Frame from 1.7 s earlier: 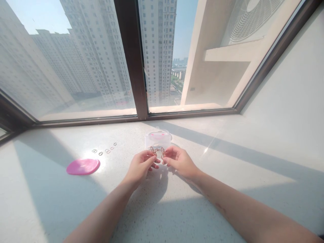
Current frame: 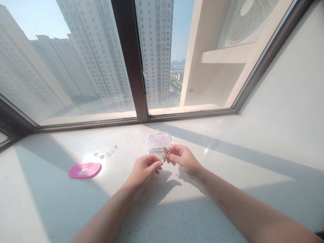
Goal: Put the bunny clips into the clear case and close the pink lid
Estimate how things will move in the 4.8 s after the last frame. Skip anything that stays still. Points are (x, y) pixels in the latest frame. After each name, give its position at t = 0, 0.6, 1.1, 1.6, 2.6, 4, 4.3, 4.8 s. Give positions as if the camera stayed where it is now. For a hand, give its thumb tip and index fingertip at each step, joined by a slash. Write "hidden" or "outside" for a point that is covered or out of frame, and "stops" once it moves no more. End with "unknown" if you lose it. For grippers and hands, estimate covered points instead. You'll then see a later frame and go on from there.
brown bunny clip: (165, 155) (157, 138) (156, 152) (153, 153) (156, 152) hidden hidden hidden
brown bunny clip: (167, 151) (159, 137) (159, 151) (155, 152) (159, 152) hidden hidden hidden
pink oval lid: (85, 170) (85, 170) (85, 170) (85, 170) hidden (157, 145) stops
left hand: (162, 162)/(161, 166) (153, 155)/(148, 140) (151, 158)/(152, 158) (150, 158)/(152, 154) unknown
right hand: (166, 155)/(168, 156) (161, 141)/(161, 141) (163, 148)/(161, 145) (165, 154)/(159, 153) (168, 156)/(163, 156) (162, 152)/(162, 135) (165, 152)/(161, 140) (168, 152)/(164, 141)

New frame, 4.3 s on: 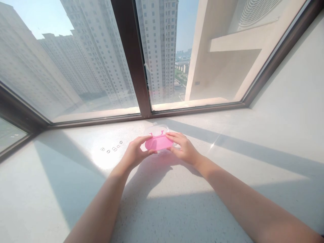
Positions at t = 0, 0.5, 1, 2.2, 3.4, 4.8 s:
left hand: (157, 151)/(153, 137) (157, 151)/(155, 139) (157, 152)/(155, 142) (154, 148)/(157, 143) (155, 149)/(154, 140) (150, 149)/(150, 143)
right hand: (168, 147)/(164, 135) (171, 147)/(167, 136) (171, 148)/(167, 138) (171, 145)/(166, 140) (170, 147)/(168, 136) (174, 143)/(169, 138)

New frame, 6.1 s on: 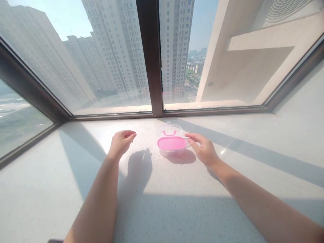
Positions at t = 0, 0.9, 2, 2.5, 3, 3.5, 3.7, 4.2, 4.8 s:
bunch of small ring-shaped clips: (126, 143) (126, 143) (130, 139) (134, 143) (156, 161) stops
left hand: (136, 136)/(136, 136) (115, 143)/(116, 143) (129, 136)/(126, 134) (137, 143)/(138, 144) (127, 142)/(128, 138) (146, 161)/(145, 153) (150, 159)/(155, 154) (154, 144)/(158, 145) (136, 149)/(140, 148)
right hand: (189, 140)/(185, 136) (191, 139)/(187, 137) (193, 138)/(189, 136) (192, 139)/(188, 137) (195, 139)/(190, 137) (192, 142)/(187, 142) (193, 140)/(189, 140) (193, 140)/(189, 140) (199, 139)/(194, 138)

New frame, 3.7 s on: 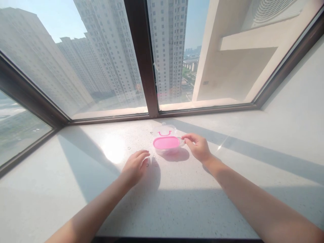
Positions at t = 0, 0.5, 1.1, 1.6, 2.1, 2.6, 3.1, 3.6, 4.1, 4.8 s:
bunch of small ring-shaped clips: (150, 161) (150, 161) (150, 161) (145, 165) (143, 169) (159, 172) (163, 167) (163, 148) (167, 144) (168, 146)
left hand: (147, 158)/(151, 153) (150, 144)/(155, 145) (134, 150)/(137, 149) (143, 165)/(148, 160) (148, 166)/(152, 163) (161, 170)/(163, 169) (165, 162)/(165, 163) (166, 145)/(165, 145) (169, 150)/(169, 150) (171, 150)/(172, 151)
right hand: (186, 139)/(182, 139) (186, 139)/(183, 139) (191, 138)/(186, 137) (159, 167)/(155, 166) (159, 164)/(158, 166) (175, 161)/(172, 159) (175, 157)/(176, 160) (172, 144)/(172, 146) (175, 150)/(175, 150) (176, 149)/(175, 151)

